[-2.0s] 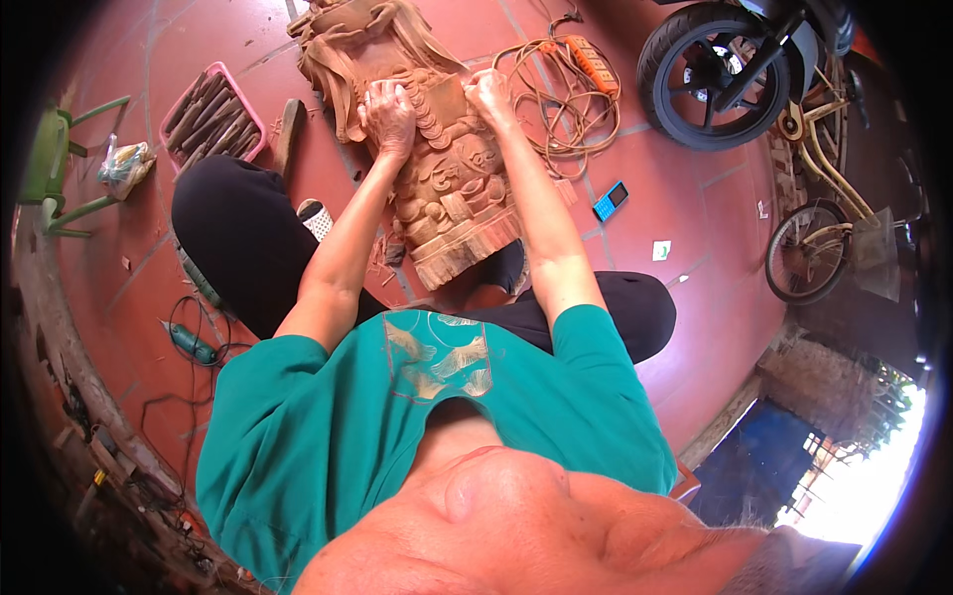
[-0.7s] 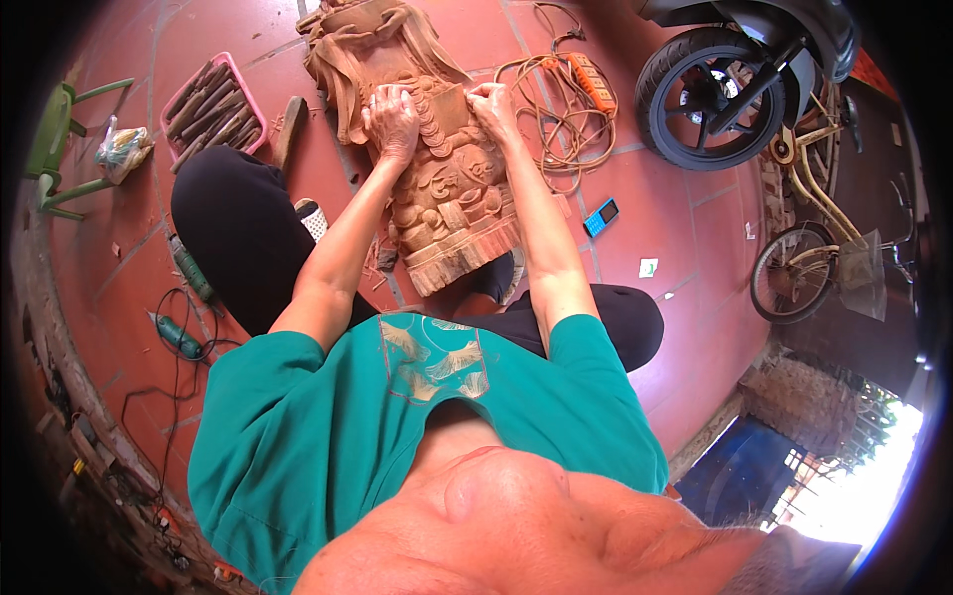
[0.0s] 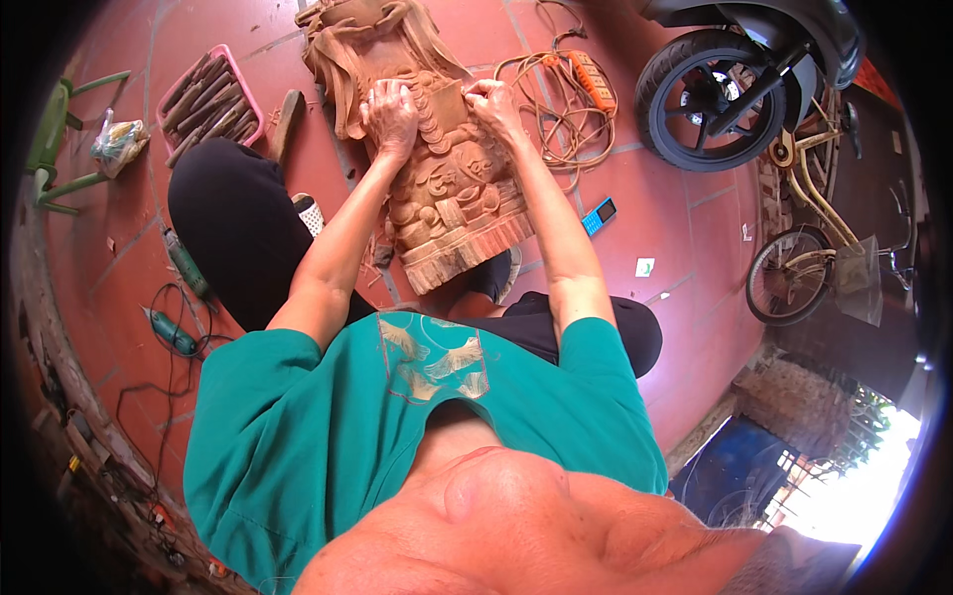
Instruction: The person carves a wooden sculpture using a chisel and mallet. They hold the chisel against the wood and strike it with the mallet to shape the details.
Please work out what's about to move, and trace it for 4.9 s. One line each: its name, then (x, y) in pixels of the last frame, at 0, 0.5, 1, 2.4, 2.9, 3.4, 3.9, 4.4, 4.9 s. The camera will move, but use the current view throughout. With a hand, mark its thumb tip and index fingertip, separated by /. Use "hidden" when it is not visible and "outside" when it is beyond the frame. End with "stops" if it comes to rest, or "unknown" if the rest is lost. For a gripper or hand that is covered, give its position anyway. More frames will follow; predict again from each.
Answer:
small thin carving chisel: (465, 92) (464, 79) (463, 79) (475, 118) (466, 117) (451, 124) (466, 113) (451, 117) (461, 118)
right hand: (467, 94)/(465, 94) (466, 85)/(467, 84) (463, 79)/(465, 79) (476, 118)/(472, 116) (471, 121)/(469, 119) (460, 125)/(458, 122) (465, 118)/(466, 115) (459, 130)/(454, 127) (463, 116)/(464, 114)

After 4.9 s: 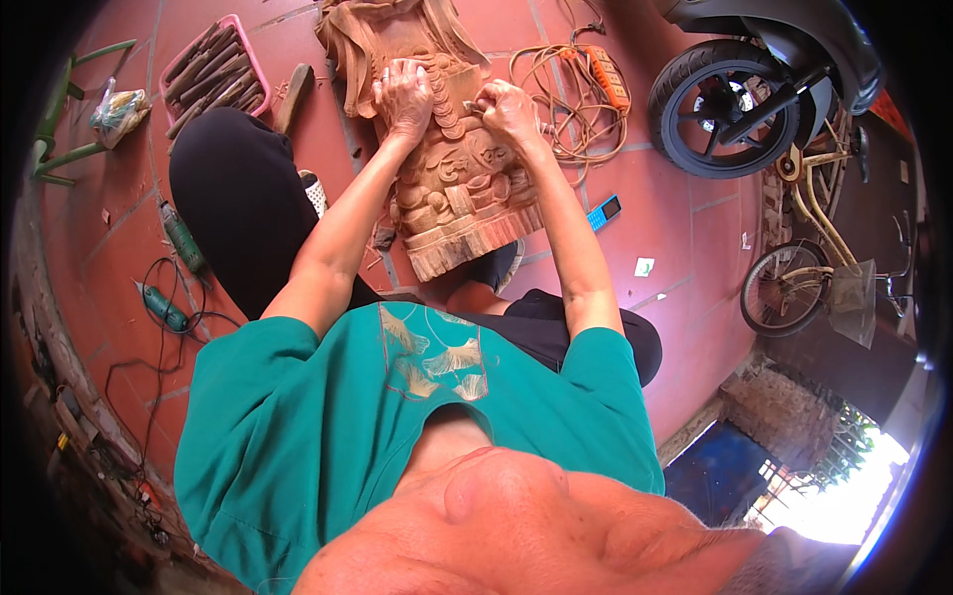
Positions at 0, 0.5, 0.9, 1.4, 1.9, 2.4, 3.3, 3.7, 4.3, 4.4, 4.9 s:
small thin carving chisel: (475, 103) (465, 109) (479, 83) (467, 98) (473, 75) (474, 73) (479, 64) (480, 78) (484, 73) (475, 80) (482, 64)
right hand: (478, 101)/(479, 99) (465, 111)/(463, 107) (481, 87)/(483, 84) (467, 106)/(471, 103) (475, 80)/(477, 78) (478, 77)/(479, 75) (480, 66)/(484, 65) (479, 82)/(481, 79) (481, 76)/(485, 76) (474, 84)/(478, 83) (478, 66)/(483, 66)

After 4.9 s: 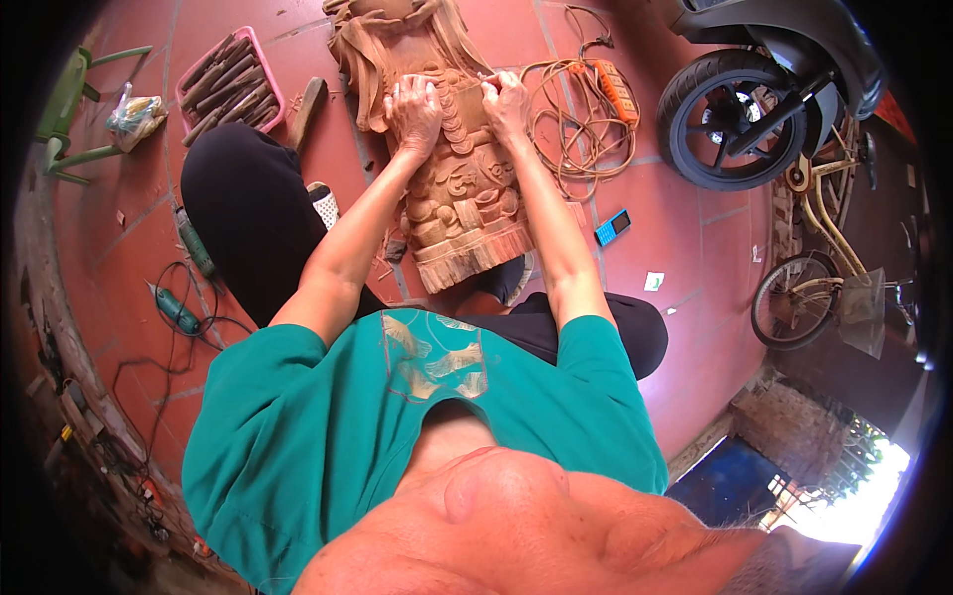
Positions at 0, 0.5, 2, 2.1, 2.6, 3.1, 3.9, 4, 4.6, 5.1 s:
carved wooden statue: (457, 150) (457, 150) (457, 150) (457, 150) (457, 150) (449, 150) (437, 155) (436, 151) (428, 145) (431, 135)
small thin carving chisel: (488, 79) (491, 83) (473, 89) (456, 94) (466, 88) (457, 95) (444, 95) (444, 92) (380, 93) (402, 96)
left hand: (431, 86)/(428, 83) (429, 86)/(428, 82) (425, 86)/(422, 83) (428, 86)/(424, 84) (428, 84)/(425, 84) (427, 80)/(424, 78) (385, 112)/(387, 98) (391, 112)/(392, 97) (385, 109)/(381, 97) (406, 104)/(401, 93)
right hand: (485, 81)/(489, 81) (491, 84)/(494, 85) (471, 93)/(475, 91) (457, 94)/(461, 94) (467, 92)/(470, 90) (457, 103)/(457, 100) (440, 78)/(426, 67) (438, 80)/(425, 66) (436, 49)/(434, 41) (439, 66)/(439, 62)

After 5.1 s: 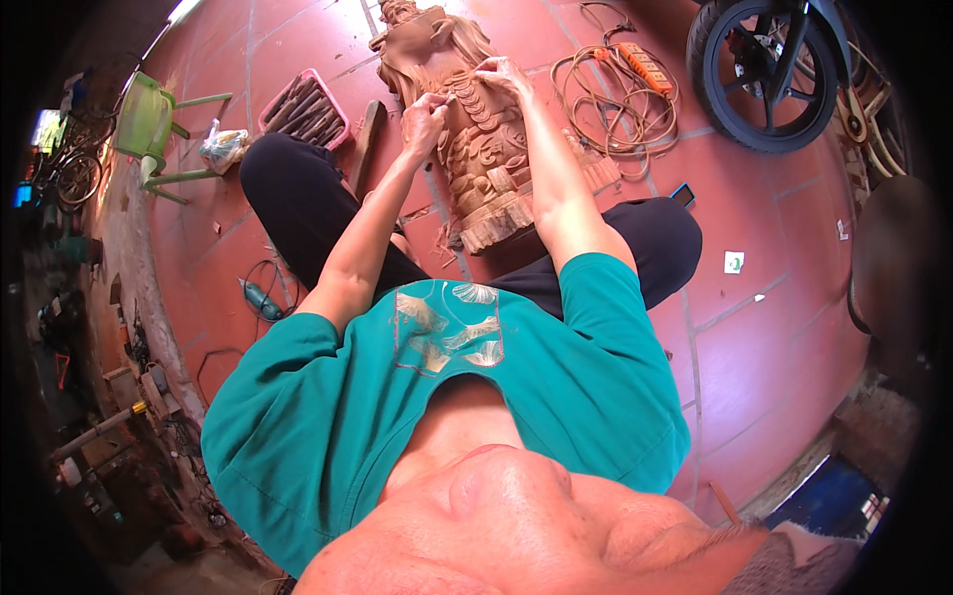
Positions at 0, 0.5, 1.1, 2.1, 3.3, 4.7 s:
small thin carving chisel: (442, 101) (443, 99) (457, 118) (466, 121) (459, 118) (447, 130)
left hand: (446, 107)/(442, 99) (452, 99)/(446, 97) (459, 118)/(452, 116) (470, 123)/(467, 125) (459, 130)/(463, 129) (456, 130)/(451, 127)

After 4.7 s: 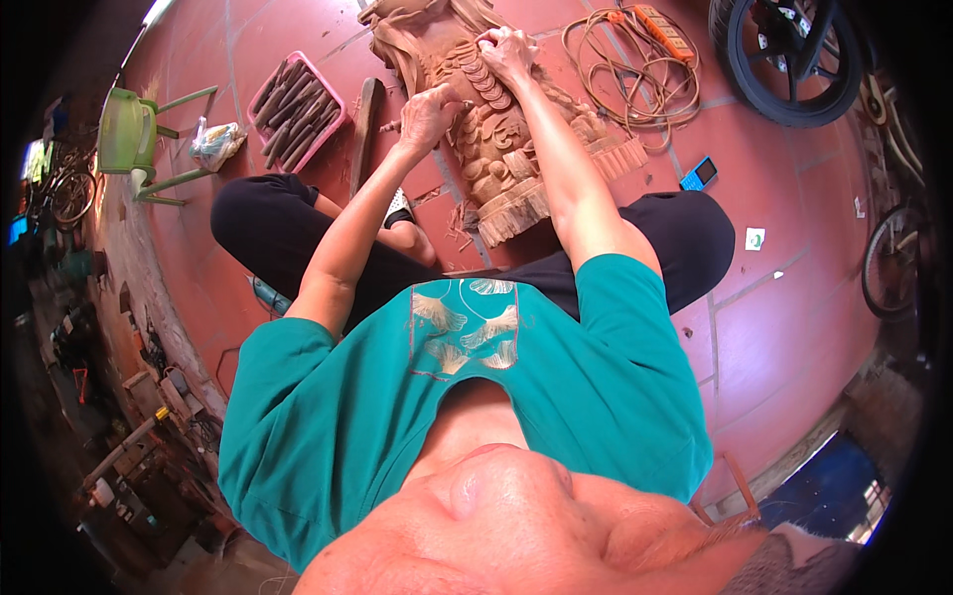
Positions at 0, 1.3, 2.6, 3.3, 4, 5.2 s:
small thin carving chisel: (454, 106) (469, 105) (472, 101) (451, 73) (476, 98) (439, 94)
left hand: (465, 105)/(458, 101) (471, 102)/(467, 103) (479, 98)/(474, 100) (455, 79)/(457, 74) (479, 102)/(483, 102) (442, 96)/(444, 91)

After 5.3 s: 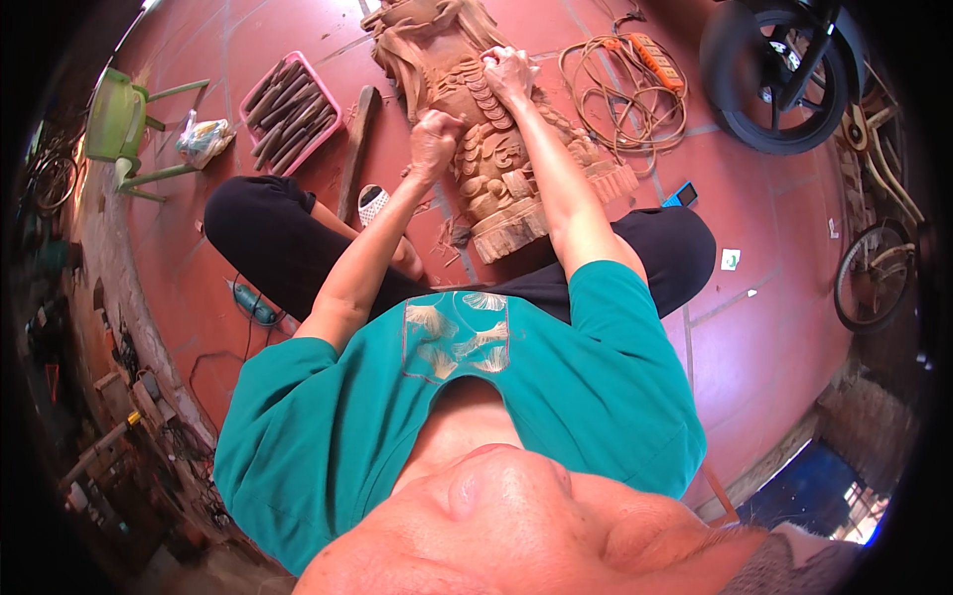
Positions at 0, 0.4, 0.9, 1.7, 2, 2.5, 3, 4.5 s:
small thin carving chisel: (454, 125) (435, 111) (443, 118) (435, 98) (461, 125) (453, 116) (453, 107) (451, 89)
left hand: (453, 126)/(457, 121) (437, 114)/(438, 110) (447, 120)/(450, 117) (436, 109)/(438, 102) (457, 128)/(462, 122) (449, 118)/(453, 113) (447, 109)/(450, 103) (455, 97)/(457, 94)

